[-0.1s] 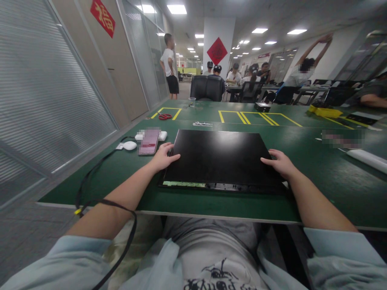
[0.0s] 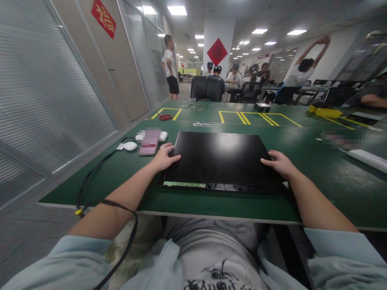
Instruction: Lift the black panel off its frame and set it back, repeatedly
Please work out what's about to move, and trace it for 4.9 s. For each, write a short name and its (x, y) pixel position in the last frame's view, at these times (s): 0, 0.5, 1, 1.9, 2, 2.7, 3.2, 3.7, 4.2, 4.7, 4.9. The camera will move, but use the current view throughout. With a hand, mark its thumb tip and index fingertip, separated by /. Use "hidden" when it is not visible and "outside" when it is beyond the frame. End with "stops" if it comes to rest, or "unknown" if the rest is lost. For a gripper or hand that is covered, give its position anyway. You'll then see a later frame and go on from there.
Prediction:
left hand: (180, 157)/(176, 149) (180, 158)/(176, 151) (180, 159)/(179, 152) (180, 159)/(179, 153) (179, 158)/(179, 152) (175, 157)/(176, 148) (176, 154)/(176, 143) (171, 152)/(171, 142) (174, 149)/(171, 142) (175, 146)/(175, 143) (176, 146)/(178, 141)
right hand: (258, 159)/(260, 157) (257, 160)/(259, 158) (258, 160)/(260, 159) (262, 157)/(262, 147) (262, 158)/(261, 149) (263, 161)/(259, 155) stops

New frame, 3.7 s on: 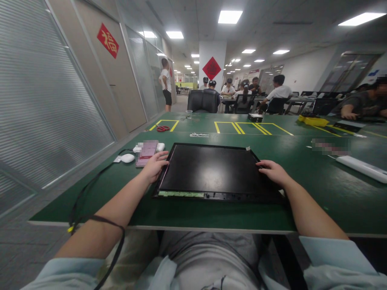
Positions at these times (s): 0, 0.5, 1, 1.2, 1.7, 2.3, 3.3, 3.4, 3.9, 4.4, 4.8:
black display panel: (214, 167) (214, 166) (214, 165) (214, 165) (215, 164) (215, 164) (218, 161) (219, 158) (222, 154) (234, 158) (255, 142)
left hand: (169, 163)/(169, 153) (171, 160)/(169, 153) (173, 157)/(172, 154) (173, 157)/(175, 152) (175, 156)/(179, 150) (176, 159)/(178, 151) (176, 162)/(175, 147) (176, 161)/(173, 147) (175, 159)/(171, 146) unknown
right hand: (259, 170)/(255, 166) (258, 170)/(254, 166) (258, 170)/(254, 166) (259, 170)/(255, 166) (259, 170)/(255, 166) (259, 170)/(255, 166) (260, 163)/(258, 159) (263, 161)/(260, 154) (275, 156)/(269, 146) (286, 157)/(283, 146) (296, 155)/(296, 148)

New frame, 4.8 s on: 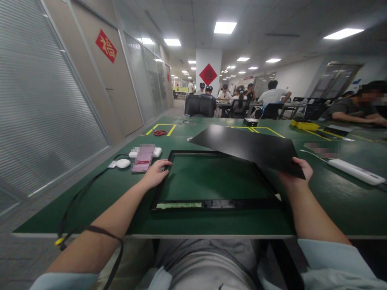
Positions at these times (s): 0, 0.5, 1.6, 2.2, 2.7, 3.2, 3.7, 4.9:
black display panel: (251, 147) (281, 149) (280, 154) (276, 154) (274, 154) (257, 152) (236, 155) (219, 162)
right hand: (291, 159)/(290, 152) (289, 160)/(299, 161) (275, 165)/(288, 166) (272, 167)/(278, 165) (267, 161)/(278, 163) (263, 164)/(269, 163) (258, 166)/(260, 161) (263, 173)/(255, 161)

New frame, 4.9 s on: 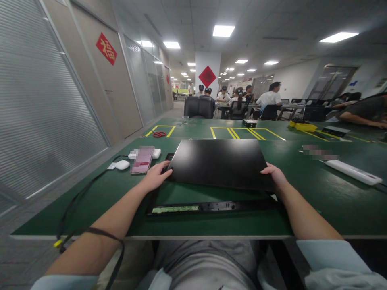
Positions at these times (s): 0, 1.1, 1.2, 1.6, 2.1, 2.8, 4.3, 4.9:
black display panel: (219, 163) (205, 165) (202, 164) (203, 166) (203, 171) (206, 171) (208, 174) (208, 174)
left hand: (173, 170)/(172, 163) (158, 159)/(157, 157) unknown
right hand: (262, 173)/(254, 162) (256, 172)/(250, 163) (257, 169)/(253, 162) (258, 167)/(257, 163) (257, 167)/(257, 164) (259, 164)/(259, 164) (259, 169)/(257, 166) (259, 170)/(256, 166)

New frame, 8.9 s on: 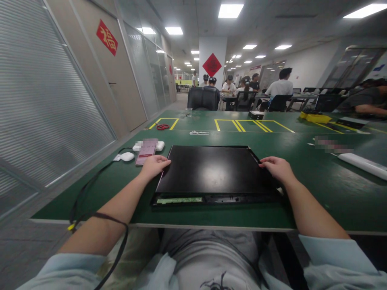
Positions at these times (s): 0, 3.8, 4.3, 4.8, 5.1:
left hand: (173, 163)/(168, 164) (162, 174)/(163, 165) (168, 164)/(166, 165) (164, 164)/(166, 165) (164, 160)/(166, 156)

